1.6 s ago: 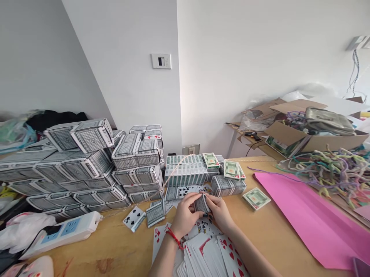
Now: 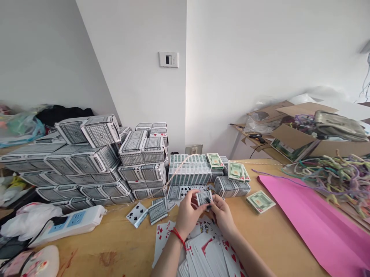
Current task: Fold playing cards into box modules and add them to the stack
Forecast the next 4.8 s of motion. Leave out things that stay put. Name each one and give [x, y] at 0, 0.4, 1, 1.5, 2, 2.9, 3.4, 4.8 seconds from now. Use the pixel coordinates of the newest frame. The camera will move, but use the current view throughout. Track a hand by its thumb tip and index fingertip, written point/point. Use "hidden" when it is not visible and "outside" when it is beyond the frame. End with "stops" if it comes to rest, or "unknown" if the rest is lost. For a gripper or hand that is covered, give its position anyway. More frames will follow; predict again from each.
folded grey-backed card module: [204, 199] [203, 203] [183, 192] [184, 198] [187, 202] [187, 202] [187, 202] hidden
eight of hearts card: hidden hidden hidden hidden hidden [205, 217] [205, 217] [199, 203]
queen playing card: hidden hidden hidden hidden [206, 198] [217, 191] [219, 192] [214, 197]
pile of loose playing cards: [202, 251] [202, 251] [202, 251] [202, 251] [205, 260] [195, 253] [195, 250] [193, 243]
left hand: [206, 204]/[201, 195] [200, 197]/[196, 211] [181, 191]/[180, 201] [180, 198]/[176, 195] [219, 235]/[222, 228] outside/[214, 253] [197, 276]/[211, 265] [200, 212]/[192, 193]
right hand: [208, 199]/[209, 204] [205, 204]/[207, 209] [210, 200]/[208, 199] [213, 203]/[209, 197] [215, 199]/[210, 195] [222, 195]/[224, 200] [218, 196]/[225, 202] [217, 197]/[218, 194]

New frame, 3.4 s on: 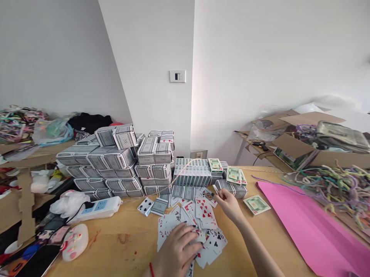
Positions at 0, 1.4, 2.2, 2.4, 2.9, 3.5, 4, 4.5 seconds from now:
eight of hearts card: [205, 212] [198, 199] [195, 189] [200, 193] [200, 194] [200, 198] [199, 202] [200, 201]
queen playing card: [217, 192] [213, 197] [212, 194] [207, 202] [206, 202] [209, 204] [208, 200] [208, 200]
left hand: [193, 256]/[205, 248] [200, 208]/[194, 191] [187, 195]/[186, 196] [192, 198]/[189, 192] [193, 198]/[191, 194] [193, 200]/[194, 200] [192, 201]/[190, 206] [193, 201]/[190, 205]
right hand: [216, 196]/[222, 200] [215, 196]/[216, 195] [215, 196]/[215, 194] [208, 201]/[208, 195] [206, 200]/[206, 200] [206, 200]/[206, 203] [205, 201]/[208, 208] [206, 201]/[211, 209]

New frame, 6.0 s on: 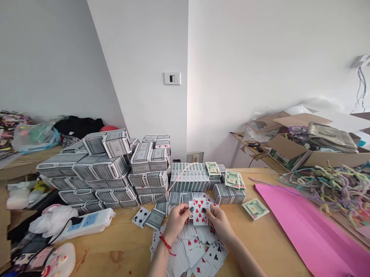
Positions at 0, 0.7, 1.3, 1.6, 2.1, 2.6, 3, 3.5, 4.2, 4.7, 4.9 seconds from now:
left hand: [192, 210]/[191, 213] [192, 211]/[196, 216] [196, 212]/[199, 212] [196, 212]/[195, 215] [191, 205]/[194, 214] [192, 205]/[188, 218] [192, 206]/[190, 217] [195, 209]/[190, 223] stops

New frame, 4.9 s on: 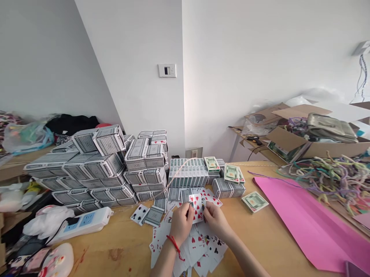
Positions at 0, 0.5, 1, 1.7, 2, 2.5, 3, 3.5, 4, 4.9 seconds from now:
eight of hearts card: [196, 208] [194, 206] [195, 207] [198, 211] [194, 214] [191, 215] [198, 208] [197, 207] [196, 211] [196, 215]
left hand: [191, 208]/[188, 218] [188, 205]/[185, 216] [189, 206]/[185, 217] [194, 209]/[192, 219] [202, 210]/[199, 204] [196, 207]/[197, 209] [192, 204]/[195, 208] [190, 205]/[191, 199] [189, 203]/[192, 199] [190, 202]/[188, 214]
right hand: [203, 209]/[210, 214] [206, 202]/[203, 208] [205, 208]/[203, 212] [202, 209]/[206, 214] [198, 212]/[204, 219] [196, 215]/[204, 222] [202, 206]/[203, 200] [203, 208]/[202, 199] [202, 206]/[197, 204] [202, 207]/[200, 215]

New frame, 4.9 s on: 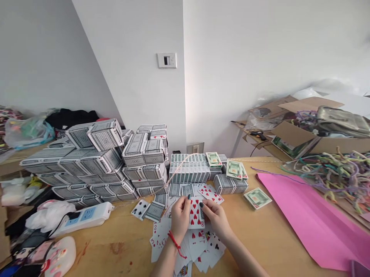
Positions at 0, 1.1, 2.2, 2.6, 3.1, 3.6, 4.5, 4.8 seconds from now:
eight of hearts card: [196, 212] [197, 211] [198, 213] [199, 214] [196, 216] [198, 220] [197, 215] [200, 206]
left hand: [190, 199]/[189, 211] [190, 202]/[193, 197] [191, 204]/[195, 200] [192, 205]/[196, 205] [188, 207]/[191, 207] [191, 209]/[194, 213] [195, 200]/[193, 212] [198, 204]/[195, 207]
right hand: [202, 204]/[201, 212] [204, 202]/[200, 206] [204, 202]/[202, 204] [205, 203]/[203, 202] [202, 205]/[202, 207] [201, 205]/[206, 215] [202, 207]/[204, 215] [209, 199]/[208, 207]

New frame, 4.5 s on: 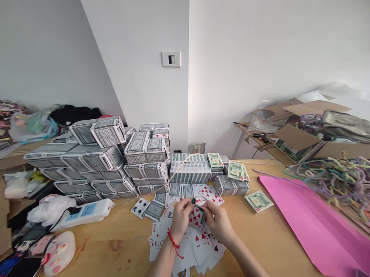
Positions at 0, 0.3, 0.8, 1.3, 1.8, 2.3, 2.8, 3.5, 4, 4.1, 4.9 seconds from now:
eight of hearts card: [197, 215] [200, 207] [203, 209] [200, 215] [200, 213] [199, 209] [200, 211] [200, 215] [200, 214] [201, 214] [199, 208]
left hand: [196, 201]/[193, 212] [198, 204]/[195, 207] [203, 210]/[201, 212] [197, 203]/[194, 212] [194, 202]/[196, 209] [194, 206]/[190, 214] [194, 207]/[196, 213] [193, 211]/[197, 215] [202, 207]/[198, 210] [199, 205]/[196, 213] [194, 204]/[201, 199]
right hand: [202, 208]/[204, 216] [209, 199]/[208, 208] [208, 200]/[205, 196] [204, 204]/[204, 206] [206, 204]/[207, 209] [206, 203]/[206, 204] [207, 203]/[205, 202] unknown

